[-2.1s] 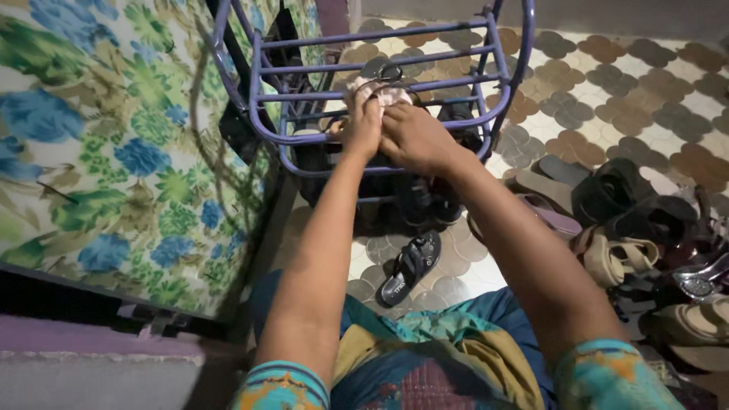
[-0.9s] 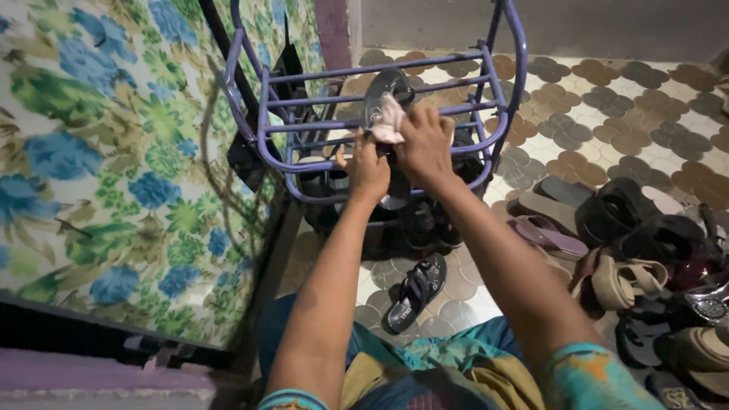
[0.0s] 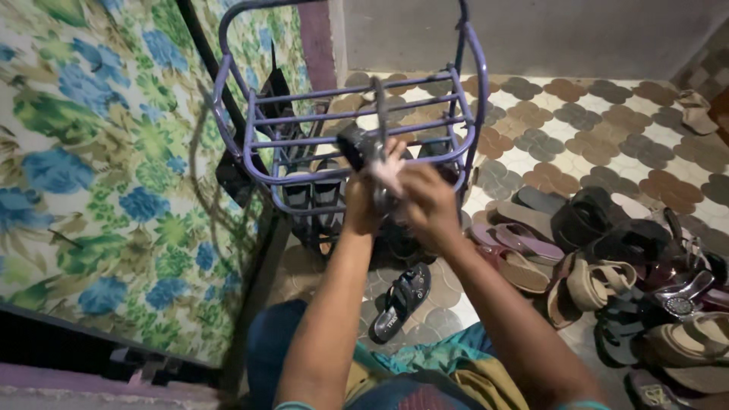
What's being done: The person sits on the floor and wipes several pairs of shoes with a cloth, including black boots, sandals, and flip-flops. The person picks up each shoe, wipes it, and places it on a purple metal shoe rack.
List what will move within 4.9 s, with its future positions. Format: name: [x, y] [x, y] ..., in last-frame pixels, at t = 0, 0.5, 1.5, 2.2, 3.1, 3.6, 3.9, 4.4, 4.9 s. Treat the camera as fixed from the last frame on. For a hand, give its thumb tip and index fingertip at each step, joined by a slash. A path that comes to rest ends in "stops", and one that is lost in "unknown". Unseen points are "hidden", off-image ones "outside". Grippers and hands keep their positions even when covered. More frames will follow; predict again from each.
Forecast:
pink cloth: [391, 173] [413, 147] [391, 103] [397, 152] [413, 162] [390, 136] [458, 106] [468, 118] [413, 192]
black strappy sandal: [371, 148] [397, 171] [384, 162] [399, 137] [395, 147] [425, 142] [415, 162] [398, 155] [401, 149]
left hand: [376, 161]/[386, 149] [398, 177]/[417, 158] [371, 171]/[329, 146] [374, 180]/[361, 161] [393, 168]/[371, 148] [399, 161]/[369, 118] [408, 175]/[379, 122] [367, 181]/[360, 154] [382, 198]/[382, 187]
right hand: [414, 204]/[398, 182] [425, 186]/[410, 148] [413, 148]/[400, 127] [396, 175]/[387, 165] [428, 169]/[414, 163] [402, 170]/[396, 154] [436, 136]/[439, 122] [482, 132]/[486, 116] [404, 199]/[409, 189]

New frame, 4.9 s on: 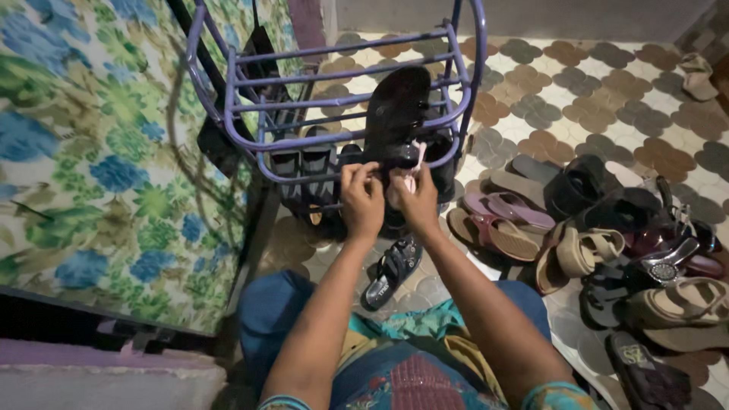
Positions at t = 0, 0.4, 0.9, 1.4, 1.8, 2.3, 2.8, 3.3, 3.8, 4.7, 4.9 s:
pink cloth: [408, 173] [409, 180] [406, 183] [476, 209] [458, 216] [432, 174] [472, 223] [407, 202] [453, 204] [514, 166] [491, 145]
black strappy sandal: [395, 128] [373, 140] [421, 162] [411, 185] [443, 158] [434, 166] [420, 196] [395, 193] [412, 184] [427, 170] [442, 181]
left hand: [376, 178]/[375, 167] [377, 165]/[391, 148] [380, 201]/[403, 191] [354, 190]/[384, 159] [363, 196]/[405, 171] [397, 209]/[428, 196] [422, 220]/[435, 219] [425, 241]/[435, 208] [430, 252]/[430, 229] [378, 205]/[410, 213] [385, 209]/[414, 219]
right hand: [398, 180]/[404, 170] [400, 195]/[407, 185] [412, 202]/[410, 185] [475, 215]/[478, 194] [422, 234]/[409, 219] [422, 199]/[436, 193] [478, 211]/[483, 218] [396, 202]/[422, 212] [446, 206]/[457, 219] [529, 163]/[534, 170] [503, 154]/[505, 166]

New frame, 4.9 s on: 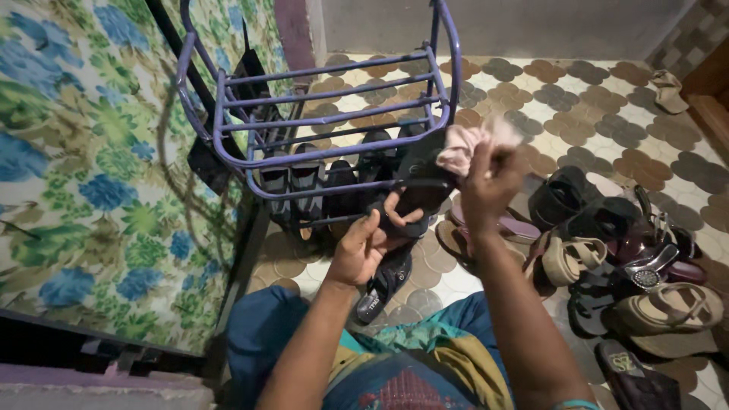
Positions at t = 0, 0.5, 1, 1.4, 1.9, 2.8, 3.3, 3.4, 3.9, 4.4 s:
pink cloth: [469, 146] [443, 275] [466, 271] stops
black strappy sandal: [421, 180] [421, 191] [430, 204] [416, 234] [404, 238] [422, 248] [456, 231] [473, 226] [496, 241] [483, 223]
black strappy sandal: [384, 287] [384, 287] [387, 255] [441, 216] [463, 210] [491, 212] [626, 220] [625, 223] [605, 249] [698, 268]
left hand: [369, 209]/[397, 218] [385, 206]/[409, 202] [419, 210]/[427, 214] [422, 244]/[425, 232] [406, 275]/[401, 270] [417, 255]/[406, 259] [452, 216]/[458, 230] [470, 213]/[477, 227] [489, 214]/[499, 231] [487, 204]/[492, 215]
right hand: [480, 153]/[484, 165] [437, 262]/[445, 238] [368, 306]/[369, 287] [418, 279]/[421, 263] [421, 285]/[422, 267] [475, 258]/[476, 259] [565, 244]/[552, 242] [568, 243]/[559, 239] [555, 240]/[546, 243] [571, 242]/[554, 243]

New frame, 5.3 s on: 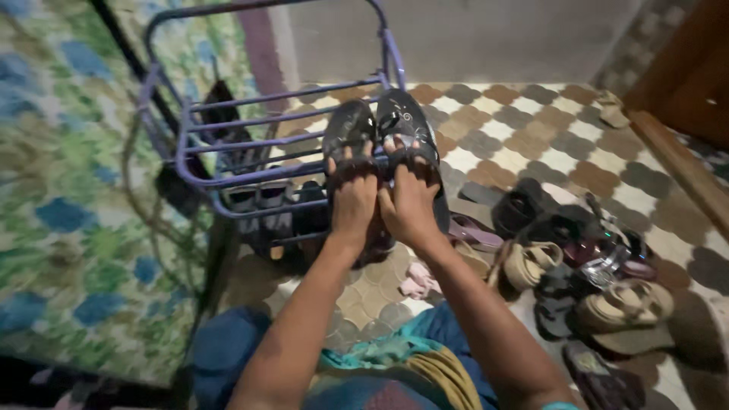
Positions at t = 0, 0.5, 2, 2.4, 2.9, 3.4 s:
black strappy sandal: [350, 154] [310, 133] [344, 112] [341, 110] [343, 114] [354, 107]
black strappy sandal: [409, 146] [343, 114] [376, 101] [374, 99] [378, 101] [391, 96]
left hand: [379, 185]/[371, 166] [331, 149]/[333, 142] [341, 123]/[336, 129] [346, 127]/[337, 132] [343, 124]/[332, 134] [404, 230]/[408, 214]
right hand: [383, 188]/[395, 172] [330, 131]/[340, 130] [393, 123]/[405, 143] [394, 120]/[402, 143] [406, 121]/[409, 149] [442, 212]/[415, 204]

